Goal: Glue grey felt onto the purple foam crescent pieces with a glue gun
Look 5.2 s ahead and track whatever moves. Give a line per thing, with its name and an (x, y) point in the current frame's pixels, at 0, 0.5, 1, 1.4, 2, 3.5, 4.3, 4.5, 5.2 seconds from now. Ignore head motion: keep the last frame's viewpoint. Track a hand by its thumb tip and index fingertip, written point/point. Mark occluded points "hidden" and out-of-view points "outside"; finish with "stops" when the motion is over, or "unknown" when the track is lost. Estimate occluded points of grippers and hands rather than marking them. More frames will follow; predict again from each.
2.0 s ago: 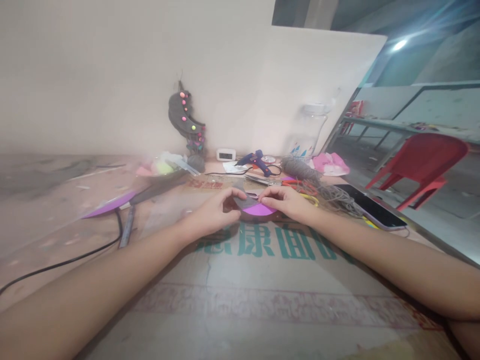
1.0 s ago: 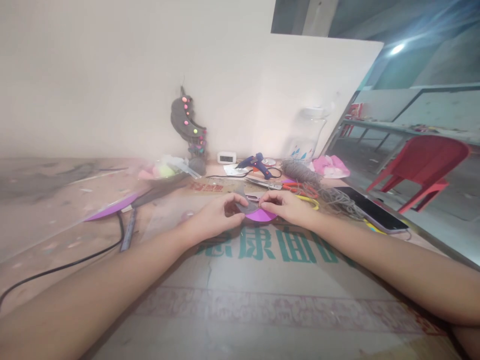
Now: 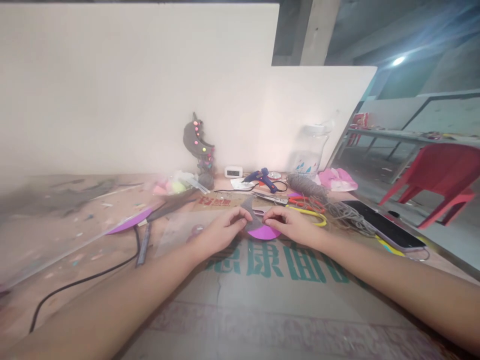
purple foam crescent partly covered in grey: (254, 225) (253, 222) (254, 224) (250, 218) (249, 216) (255, 222) (256, 217) stops
left hand: (246, 220)/(250, 221) (244, 217)/(247, 216) (243, 216)/(246, 216) (239, 212)/(242, 210) (241, 214)/(244, 209) (245, 226)/(255, 208) stops
right hand: (267, 221)/(265, 225) (266, 220)/(265, 224) (271, 211)/(270, 209) (268, 213)/(269, 215) (265, 221)/(267, 227) (268, 212)/(270, 220) (267, 217)/(270, 223) stops

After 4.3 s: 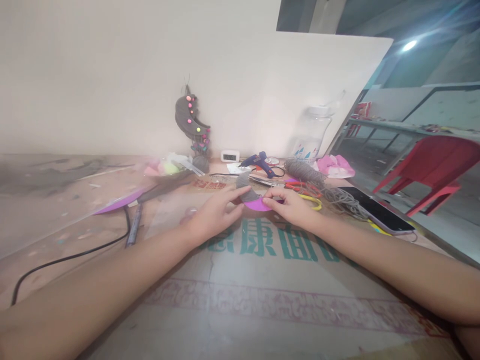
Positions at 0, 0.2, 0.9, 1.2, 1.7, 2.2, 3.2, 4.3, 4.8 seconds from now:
left hand: (243, 205)/(253, 188) (243, 204)/(252, 188) (242, 206)/(252, 190) (242, 192)/(243, 189) (242, 189)/(240, 197) (244, 195)/(242, 202) (247, 200)/(243, 198) (246, 201)/(242, 212) (243, 196)/(238, 207)
right hand: (263, 200)/(266, 206) (264, 200)/(266, 206) (265, 199)/(266, 206) (262, 203)/(264, 210) (268, 193)/(260, 186) (258, 209)/(257, 209) (254, 209)/(262, 215) (255, 210)/(261, 216) (258, 202)/(258, 209)

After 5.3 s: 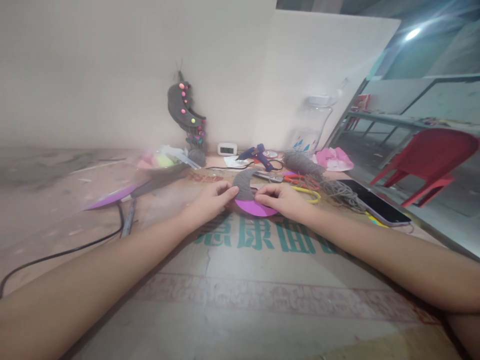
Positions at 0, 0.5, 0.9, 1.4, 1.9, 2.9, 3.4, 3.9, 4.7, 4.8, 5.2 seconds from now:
purple foam crescent partly covered in grey: (245, 198) (247, 199) (248, 193) (248, 194) (247, 196) (241, 189) (245, 189) (242, 189) (237, 188) stops
dark blue glue gun: (256, 153) (256, 153) (256, 153) (256, 153) (256, 153) (256, 153) (256, 153) (256, 153) (255, 152) (255, 151) (275, 141)
left hand: (240, 189)/(235, 201) (241, 191)/(234, 203) (241, 187)/(239, 201) (244, 192)/(241, 203) (244, 192)/(238, 203) (235, 182)/(229, 196) (242, 189)/(240, 186) (235, 182)/(233, 196) (231, 177)/(228, 199) (231, 177)/(226, 198) (235, 183)/(229, 198)
right hand: (255, 199)/(255, 203) (253, 202)/(253, 203) (255, 199)/(255, 202) (255, 199)/(257, 204) (254, 201)/(255, 206) (270, 180)/(270, 177) (262, 204)/(265, 202) (258, 224)/(253, 213) (256, 165)/(258, 160) (257, 164)/(259, 160) (267, 152)/(270, 159)

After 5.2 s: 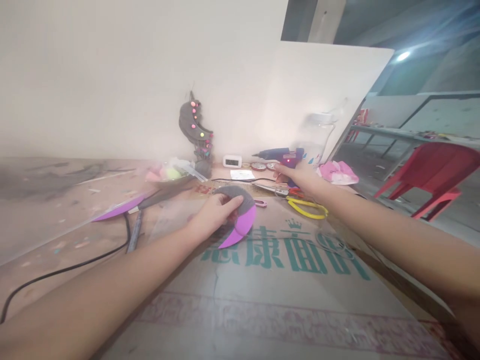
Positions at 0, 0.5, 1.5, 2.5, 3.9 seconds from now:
dark blue glue gun: (281, 156) (287, 195) (279, 214) (279, 213) (282, 209)
right hand: (273, 166)/(276, 173) (278, 206)/(279, 209) (270, 223)/(273, 217) (271, 223)/(272, 215) (273, 217)/(276, 212)

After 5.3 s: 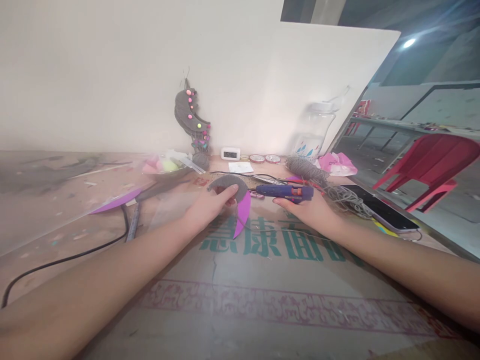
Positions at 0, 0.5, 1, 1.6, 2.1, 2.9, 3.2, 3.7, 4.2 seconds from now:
dark blue glue gun: (283, 192) (283, 189) (290, 172) (262, 154) (258, 159) stops
right hand: (273, 200)/(281, 197) (275, 196)/(280, 194) (284, 177)/(282, 190) (262, 162)/(262, 160) (260, 167)/(264, 165) (250, 225)/(248, 211) (257, 207)/(253, 205) (257, 207)/(255, 203) (258, 201)/(258, 202)

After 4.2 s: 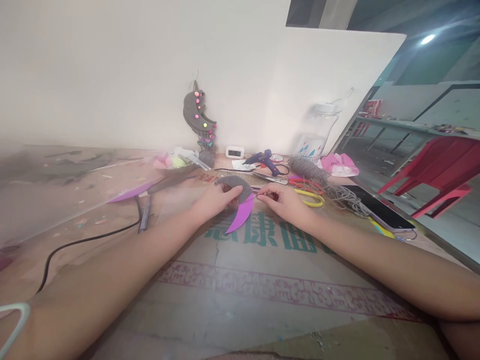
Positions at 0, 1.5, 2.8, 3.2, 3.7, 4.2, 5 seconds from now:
purple foam crescent partly covered in grey: (247, 194) (249, 199) (251, 190) (253, 191) (254, 193) (255, 193) (256, 188)
left hand: (243, 187)/(235, 202) (247, 193)/(238, 206) (246, 188)/(239, 199) (249, 193)/(241, 201) (252, 199)/(244, 204) (252, 200)/(244, 205) (249, 193)/(249, 200)
right hand: (259, 197)/(259, 198) (260, 196)/(259, 199) (255, 199)/(254, 204) (255, 197)/(257, 205) (256, 196)/(259, 204) (256, 196)/(259, 203) (262, 187)/(266, 197)

